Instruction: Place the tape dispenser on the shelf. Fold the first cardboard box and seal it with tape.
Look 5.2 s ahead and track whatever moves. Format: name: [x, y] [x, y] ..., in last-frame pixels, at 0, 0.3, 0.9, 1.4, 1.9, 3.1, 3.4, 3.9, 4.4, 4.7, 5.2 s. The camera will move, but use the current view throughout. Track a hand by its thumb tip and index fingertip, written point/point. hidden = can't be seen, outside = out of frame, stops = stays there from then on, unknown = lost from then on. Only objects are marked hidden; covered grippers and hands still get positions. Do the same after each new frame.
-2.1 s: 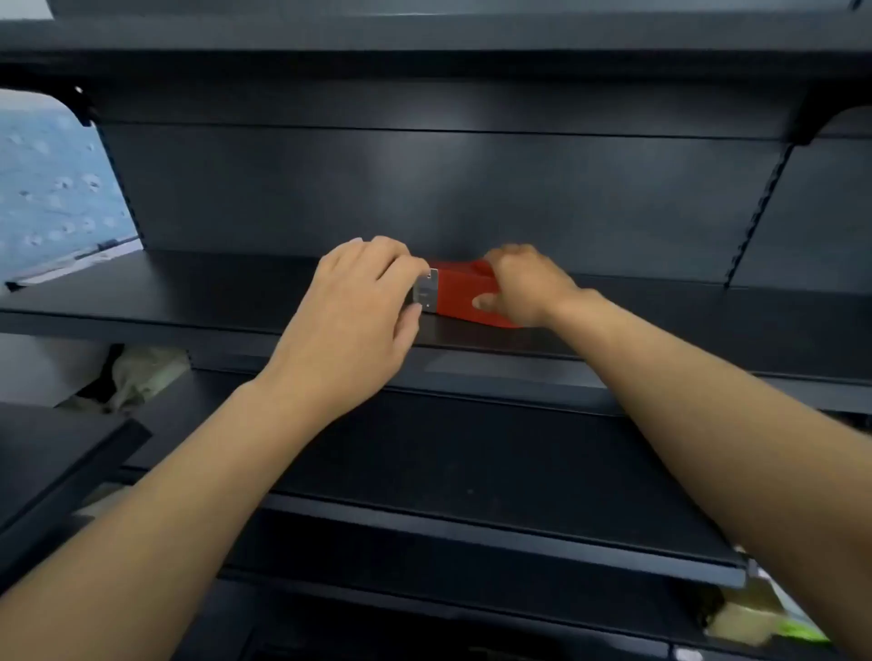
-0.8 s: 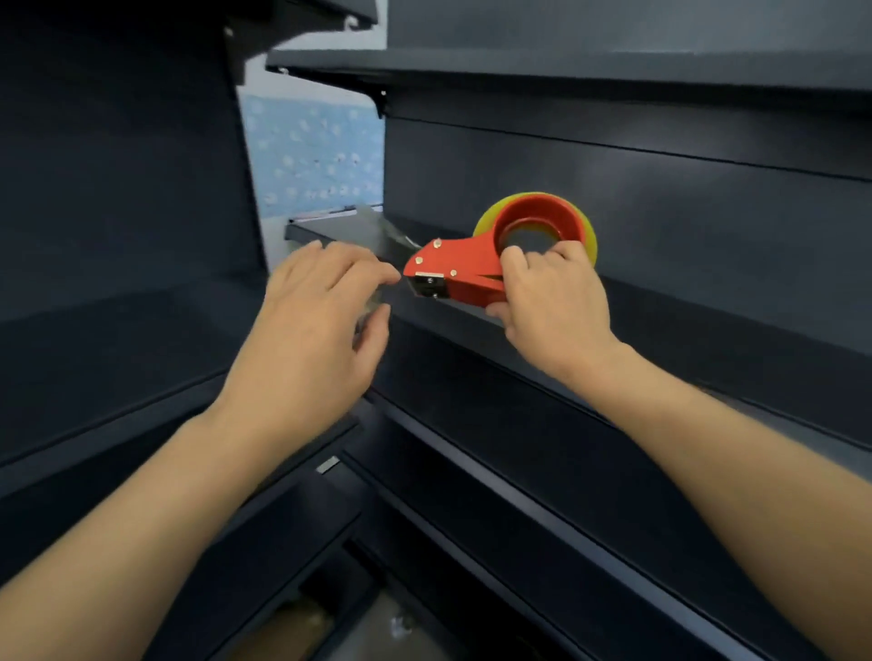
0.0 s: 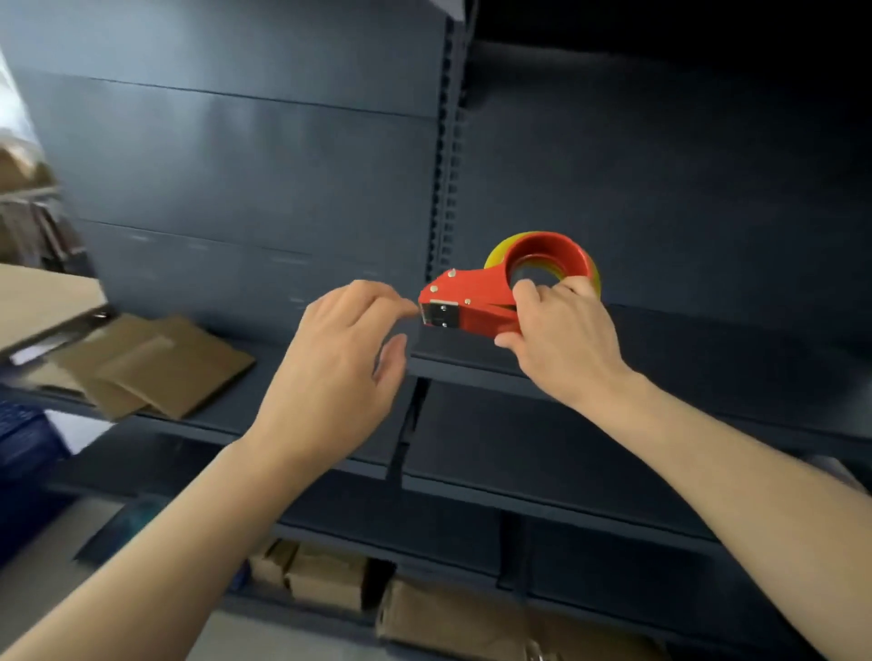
red tape dispenser: [507, 288] [329, 272] [253, 317] [293, 367] [333, 384] [323, 385] stops
small brown cardboard box: [180, 368] [180, 368] [180, 368] [180, 368] [180, 368] [121, 328] [129, 334] [171, 312] [157, 310] [159, 313] [141, 305]
left hand: [396, 334]/[409, 310] [198, 316]/[211, 295] [105, 313]/[123, 296] [146, 307]/[168, 306] [221, 327]/[235, 325] [117, 371]/[126, 350] [124, 364]/[132, 359] [184, 369]/[190, 365] [209, 312]/[216, 317] [205, 316]/[210, 321] [185, 311]/[180, 316]
right hand: [497, 328]/[525, 298] [333, 309]/[354, 286] [257, 345]/[271, 327] [292, 391]/[302, 378] [326, 405]/[339, 394] [165, 379]/[212, 368] [193, 376]/[230, 380] [246, 340]/[269, 323] [250, 343]/[246, 333] [258, 323]/[285, 331] [235, 342]/[263, 335]

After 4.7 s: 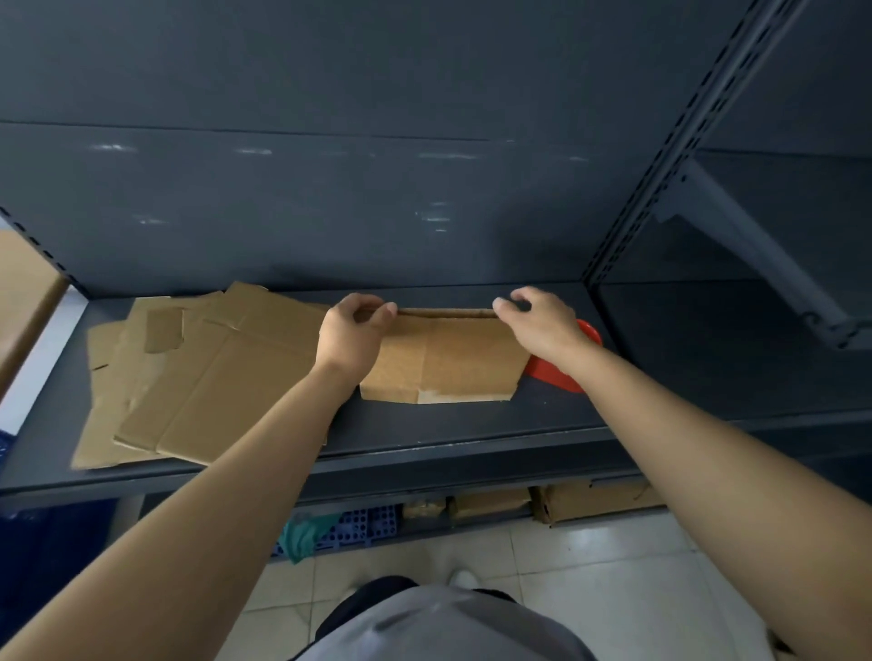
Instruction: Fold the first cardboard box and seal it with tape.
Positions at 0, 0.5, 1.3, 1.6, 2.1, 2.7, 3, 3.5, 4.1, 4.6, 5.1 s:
small brown cardboard box: [444, 354] [421, 349] [484, 433] [484, 437] [449, 418] [408, 344] [416, 345] [438, 335] [449, 341] [452, 340] [445, 348]
left hand: [391, 301]/[385, 302] [363, 302]/[337, 308] [425, 348]/[408, 330] [468, 358]/[448, 339] [408, 346]/[416, 322] [358, 328]/[360, 303] [376, 290]/[326, 286] [377, 325]/[388, 271] [402, 323]/[394, 278] [424, 314]/[428, 285] [443, 344]/[419, 305]
right hand: [492, 295]/[507, 291] [466, 334]/[474, 304] [444, 312]/[439, 330] [452, 284]/[441, 335] [426, 350]/[425, 333] [422, 354]/[411, 327] [446, 323]/[442, 335] [497, 297]/[488, 310] [510, 287]/[516, 313] [510, 283]/[510, 309] [501, 298]/[485, 305]

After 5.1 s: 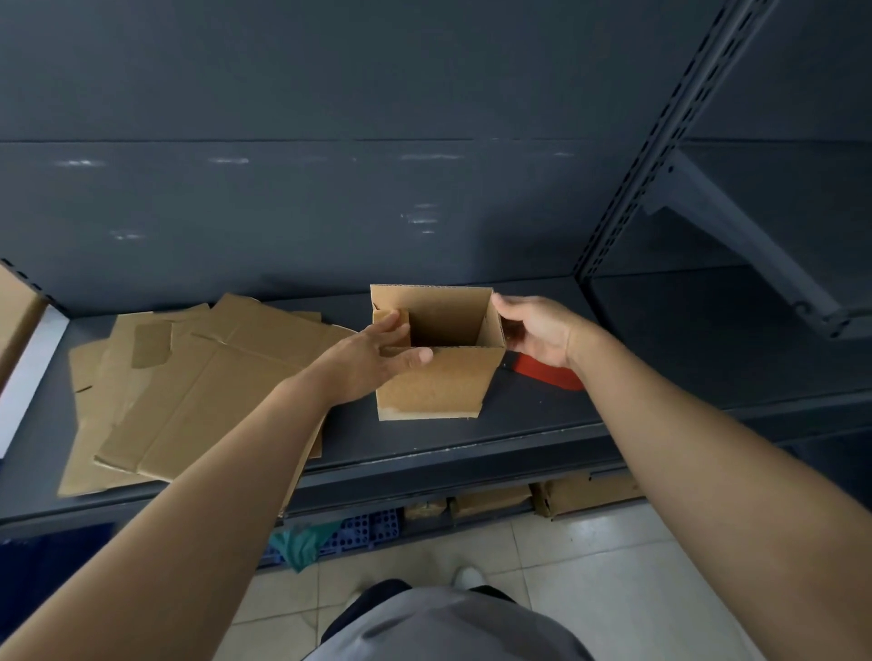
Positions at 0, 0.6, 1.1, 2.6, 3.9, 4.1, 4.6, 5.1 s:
red tape dispenser: [548, 367] [548, 367] [548, 367] [548, 367] [548, 367] [557, 348] [560, 343] [547, 234]
small brown cardboard box: [436, 354] [431, 354] [430, 360] [422, 371] [437, 369] [446, 366] [445, 365] [439, 369]
left hand: [433, 352]/[409, 312] [427, 340]/[417, 331] [419, 331]/[376, 330] [403, 350]/[396, 321] [402, 346]/[424, 314] [430, 334]/[421, 319] [424, 340]/[418, 322] [422, 332]/[425, 317]
right hand: [491, 301]/[475, 308] [452, 316]/[472, 298] [468, 331]/[466, 325] [445, 349]/[438, 320] [508, 326]/[511, 322] [526, 375]/[547, 343] [547, 372]/[552, 353] [526, 266]/[512, 259]

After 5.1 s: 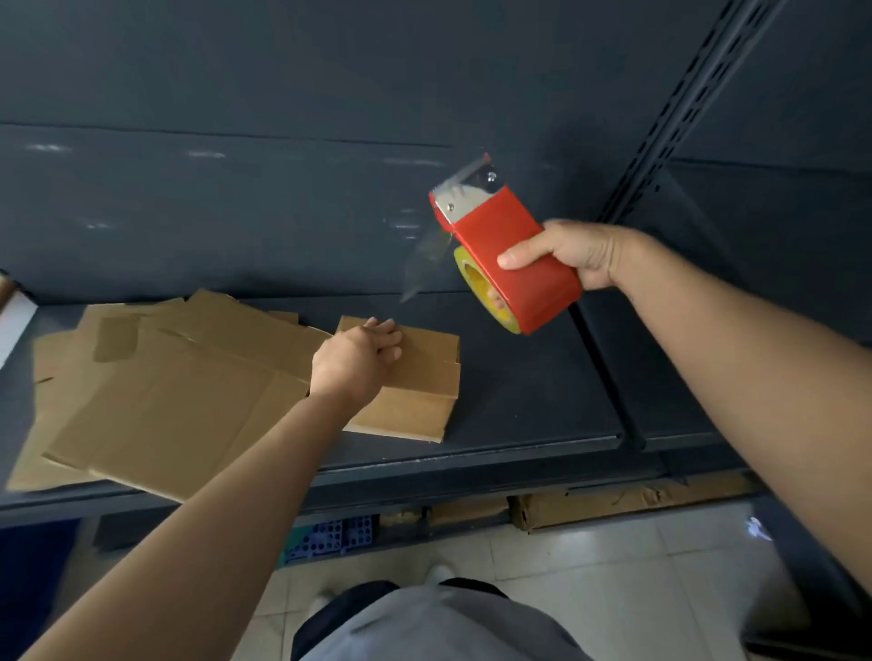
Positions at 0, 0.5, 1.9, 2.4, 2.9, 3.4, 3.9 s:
red tape dispenser: [504, 252] [373, 297] [348, 324] [350, 328] [348, 327] [348, 324] [342, 323]
small brown cardboard box: [406, 380] [385, 392] [361, 393] stops
left hand: [394, 340]/[399, 325] [379, 353]/[389, 335] [304, 321]/[340, 359] [333, 334]/[330, 339] [337, 322]/[339, 326] [337, 321]/[352, 308] [339, 325]/[328, 332]
right hand: [496, 281]/[485, 272] [433, 312]/[419, 320] [406, 337]/[414, 340] stops

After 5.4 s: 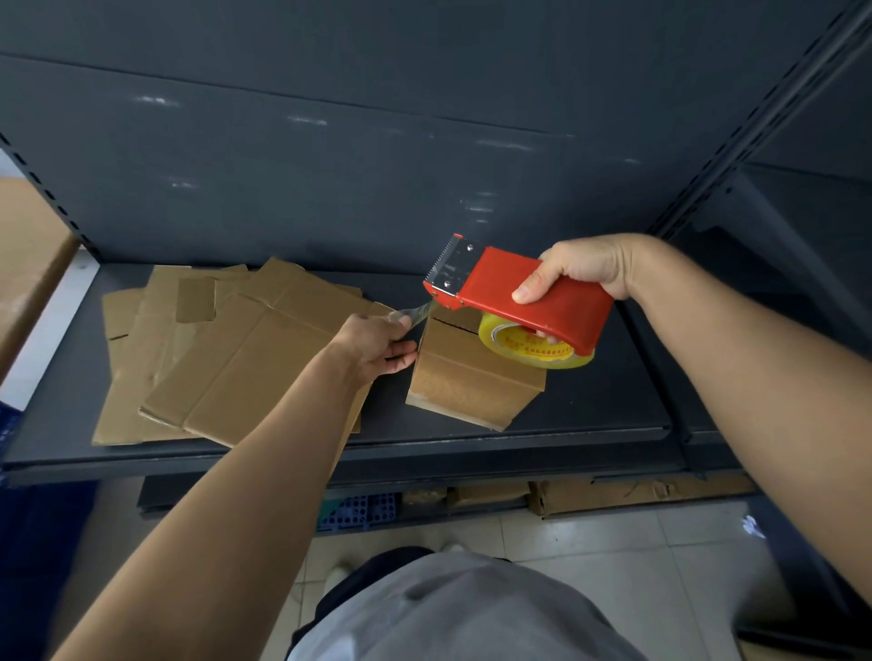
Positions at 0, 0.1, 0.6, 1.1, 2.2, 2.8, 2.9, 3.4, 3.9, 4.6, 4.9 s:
red tape dispenser: [523, 303] [525, 304] [519, 308] [522, 306] [561, 305] [615, 323] [615, 323] [638, 345] [714, 420] [678, 450] [663, 446]
small brown cardboard box: [471, 371] [471, 371] [471, 371] [471, 371] [480, 371] [486, 371] [489, 373] [493, 377] [500, 372] [503, 370] [508, 376]
left hand: [411, 326]/[411, 325] [413, 326]/[410, 325] [426, 331]/[419, 335] [426, 324]/[424, 333] [469, 354]/[467, 295] [475, 360]/[461, 297] [465, 352]/[465, 283] [467, 343]/[490, 298] [466, 341]/[488, 299] [455, 343]/[486, 305] [501, 330]/[487, 302]
right hand: [517, 307]/[514, 317] [518, 307]/[513, 318] [515, 311]/[509, 319] [516, 310]/[509, 318] [536, 300]/[538, 323] [581, 321]/[582, 342] [579, 322]/[579, 340] [594, 340]/[587, 356] [709, 430]/[685, 446] [633, 449]/[637, 461] [617, 451]/[617, 456]

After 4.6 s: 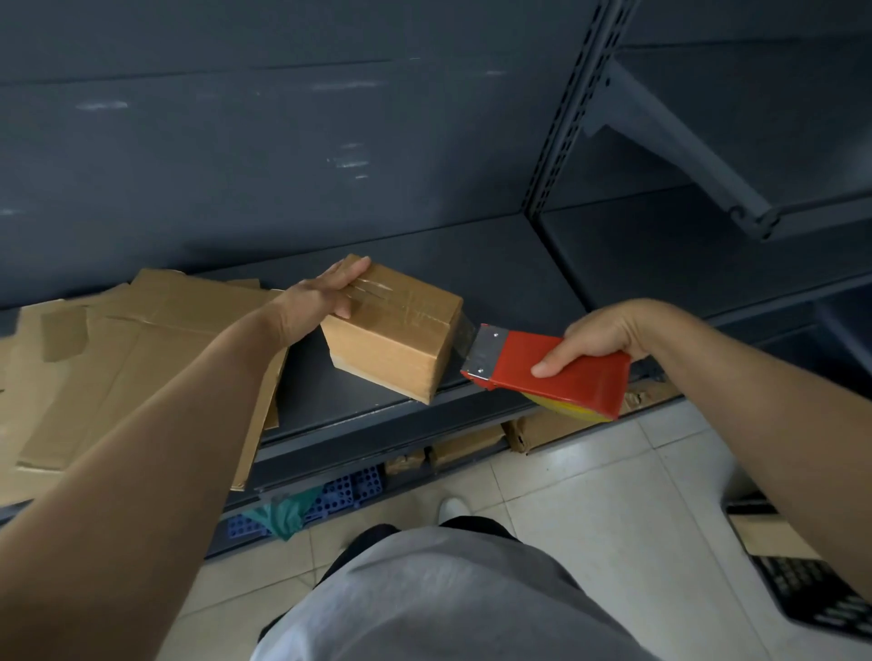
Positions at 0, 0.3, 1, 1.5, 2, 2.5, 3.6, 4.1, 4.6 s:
red tape dispenser: [550, 369] [534, 370] [571, 394] [571, 411] [499, 385] [524, 335] [497, 295] stops
small brown cardboard box: [391, 330] [395, 334] [392, 318] [390, 321] [385, 319] [385, 315] [390, 308] [382, 310] [374, 314]
left hand: [346, 313]/[372, 266] [387, 288]/[373, 262] [458, 304]/[427, 252] [456, 310]/[425, 251] [448, 318]/[423, 249] [430, 287]/[418, 248] [400, 270]/[339, 241] [343, 245]/[342, 251] [330, 245]/[336, 281]
right hand: [534, 376]/[549, 386] [518, 382]/[531, 385] [579, 415]/[560, 419] [550, 425]/[564, 428] [459, 383]/[484, 381] [491, 333]/[522, 330] [407, 296]/[439, 318] [407, 301]/[421, 313] [410, 312]/[424, 306]

